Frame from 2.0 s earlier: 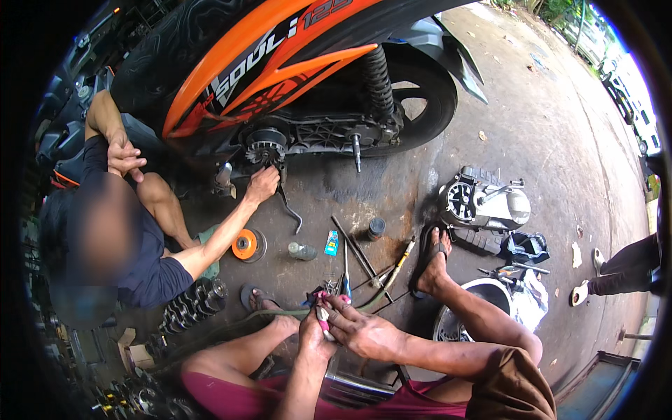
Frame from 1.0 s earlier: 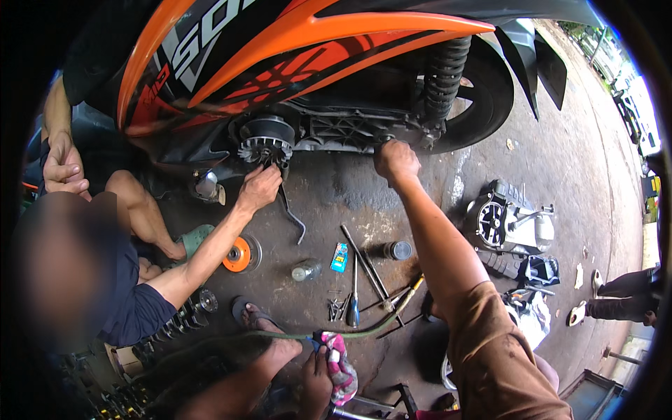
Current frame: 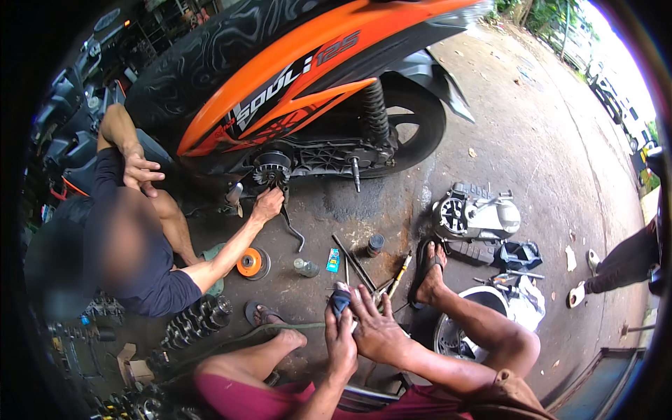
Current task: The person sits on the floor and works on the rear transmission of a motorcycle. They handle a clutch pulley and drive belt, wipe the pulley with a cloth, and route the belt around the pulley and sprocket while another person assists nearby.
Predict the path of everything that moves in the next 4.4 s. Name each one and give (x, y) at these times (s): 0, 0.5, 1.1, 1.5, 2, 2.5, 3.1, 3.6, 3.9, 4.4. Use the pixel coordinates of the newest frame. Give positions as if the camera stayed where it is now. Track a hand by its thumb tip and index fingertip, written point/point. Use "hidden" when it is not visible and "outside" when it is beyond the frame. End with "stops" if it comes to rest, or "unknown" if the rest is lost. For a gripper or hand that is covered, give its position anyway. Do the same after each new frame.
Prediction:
pink, white and blue rag: (340, 301) (331, 349) (339, 388) (352, 339) (353, 301) stops
small blue grease sachet: (333, 259) (333, 259) (333, 259) (333, 259) (333, 259) (343, 267) (344, 259) (346, 252) (350, 249) (352, 245)
left hand: (343, 311)/(339, 297) (287, 348)/(328, 328) (331, 378)/(316, 359) (356, 336)/(341, 325) (333, 263)/(325, 255) (336, 264)/(335, 266) (334, 263)/(333, 261) (333, 261)/(331, 258) (335, 260)/(333, 257) (339, 255)/(335, 250)
right hand: (354, 334)/(349, 306) (390, 384)/(392, 340) outside/(327, 400) (378, 324)/(385, 309) (360, 292)/(365, 287) (348, 273)/(348, 267) (344, 264)/(343, 260) (347, 260)/(346, 254) (347, 261)/(346, 251) (345, 257)/(346, 248)

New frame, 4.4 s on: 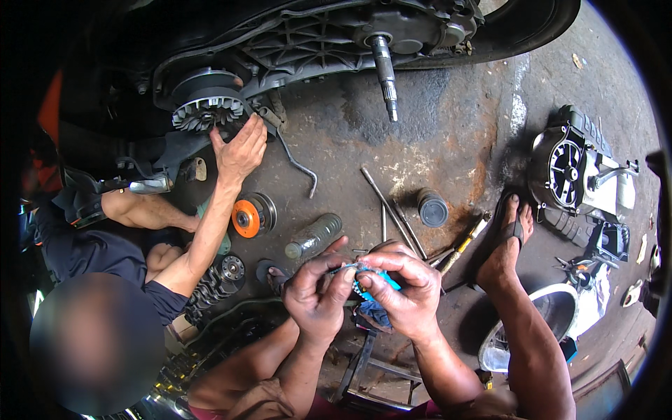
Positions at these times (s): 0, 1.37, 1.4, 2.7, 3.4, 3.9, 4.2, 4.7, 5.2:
pink, white and blue rag: (373, 316) (373, 316) (373, 316) (373, 316) (402, 311) (403, 305) (409, 325) stops
small blue grease sachet: (370, 280) (355, 290) (355, 290) (362, 286) (340, 156) stops
scooter rear wheel with black tire: (491, 10) (491, 10) (491, 10) (491, 10) (491, 10) (491, 10) (491, 10) outside outside
left hand: (350, 271)/(342, 256) (350, 290)/(345, 280) (349, 290)/(345, 281) (350, 270)/(348, 269) (401, 304)/(393, 282) (391, 313)/(384, 309) (392, 307)/(391, 280) unknown
right hand: (362, 277)/(363, 259) (379, 307)/(365, 288) (380, 307)/(366, 288) (365, 309)/(355, 259) (496, 238)/(496, 198) (459, 198)/(457, 148) (402, 121)/(401, 82) (378, 113)/(382, 67) (371, 103)/(379, 64)

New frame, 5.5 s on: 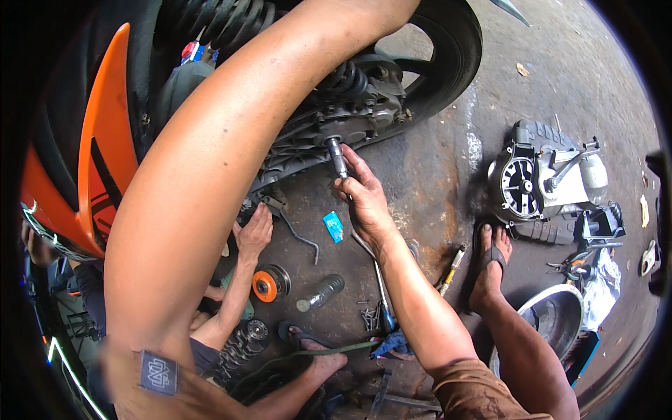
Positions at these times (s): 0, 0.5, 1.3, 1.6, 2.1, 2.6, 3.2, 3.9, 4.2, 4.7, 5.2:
pink, white and blue rag: (392, 346) (392, 346) (392, 346) (392, 346) (391, 350) outside hidden outside outside hidden hidden
scooter rear wheel with black tire: (399, 61) (399, 60) (399, 61) (379, 76) stops
left hand: outside outside (403, 6)/outside (380, 74)/(398, 36) (344, 414)/(344, 404) outside outside outside outside unknown
right hand: (337, 183)/(342, 149) (334, 186)/(343, 150) (333, 189)/(345, 148) (370, 210)/(380, 173) (417, 342)/(410, 329) outside unknown

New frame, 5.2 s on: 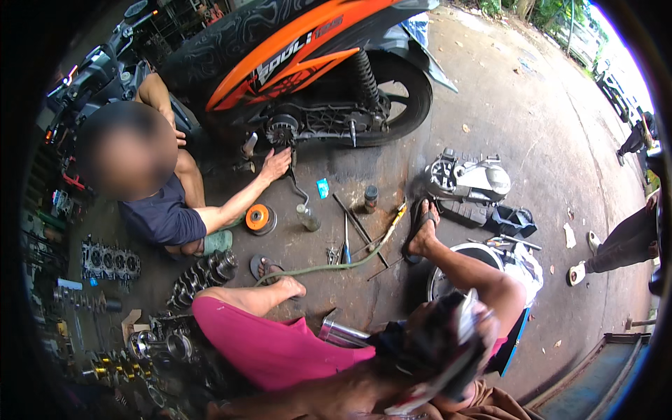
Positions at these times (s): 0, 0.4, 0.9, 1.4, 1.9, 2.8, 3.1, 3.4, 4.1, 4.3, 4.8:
pink, white and blue rag: (441, 346) (329, 288) (369, 309) (333, 304) (363, 325) (381, 341) (411, 308) (451, 257) (377, 306) (387, 277) (371, 253)
left hand: (394, 410)/(423, 377) (338, 321)/(326, 290) (362, 295)/(351, 271) (305, 273)/(322, 255) (356, 311)/(370, 297) (387, 352)/(407, 322) (404, 419)/(420, 402) (365, 306)/(396, 269) (386, 305)/(383, 314) (238, 217)/(237, 209) (228, 232)/(251, 213)
right hand: (470, 320)/(454, 301) (333, 340)/(326, 294) (350, 301)/(337, 260) (340, 311)/(327, 273) (357, 326)/(353, 290) (370, 375)/(382, 320) (410, 393)/(369, 369) (454, 288)/(467, 222) (399, 316)/(381, 296) (391, 294)/(385, 257) (307, 212)/(286, 229)

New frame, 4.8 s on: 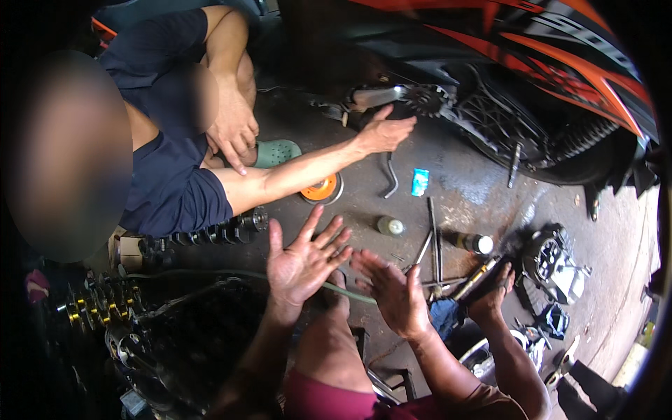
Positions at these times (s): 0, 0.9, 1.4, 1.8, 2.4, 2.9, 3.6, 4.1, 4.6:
black toothed drive belt: hidden hidden hidden hidden hidden (429, 143) (432, 129) (429, 123) (439, 125)
left hand: (271, 220)/(321, 206) (404, 309)/(403, 212) (416, 165)/(389, 112) (425, 124)/(385, 81) (424, 123)/(381, 80) (431, 120)/(381, 83) (462, 125)/(393, 111) (458, 126)/(391, 111) (434, 166)/(422, 132)
right hand: (417, 268)/(366, 259) (337, 275)/(391, 147) (400, 156)/(414, 146) (387, 133)/(398, 136) (393, 151)/(402, 151) (441, 163)/(449, 155) (467, 167)/(474, 164) (464, 168)/(467, 165) (468, 170)/(481, 170)

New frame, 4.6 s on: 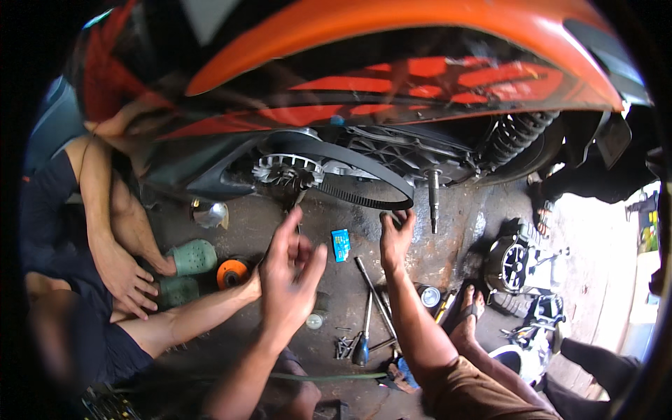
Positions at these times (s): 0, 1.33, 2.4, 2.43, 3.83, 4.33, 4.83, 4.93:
black toothed drive belt: (344, 171) (354, 189) (354, 189) (354, 189) (359, 204) (349, 198) (324, 187) (311, 183)
orange and steel clutch pulley: (234, 275) (241, 279) hidden hidden (323, 233) (318, 256) (315, 341) (308, 361)
left hand: (324, 253)/(300, 214) (227, 265)/(227, 263) (313, 268)/(312, 243) (314, 269)/(313, 244) (282, 218)/(305, 207) (278, 247)/(309, 227) (277, 327)/(303, 308) (274, 336)/(300, 317)
right hand: (390, 213)/(406, 205) (242, 286)/(264, 278) (385, 305)/(392, 286) (382, 308)/(388, 290) (391, 248)/(395, 245) (380, 238)/(384, 231) (353, 216)/(364, 208) (348, 217)/(361, 207)

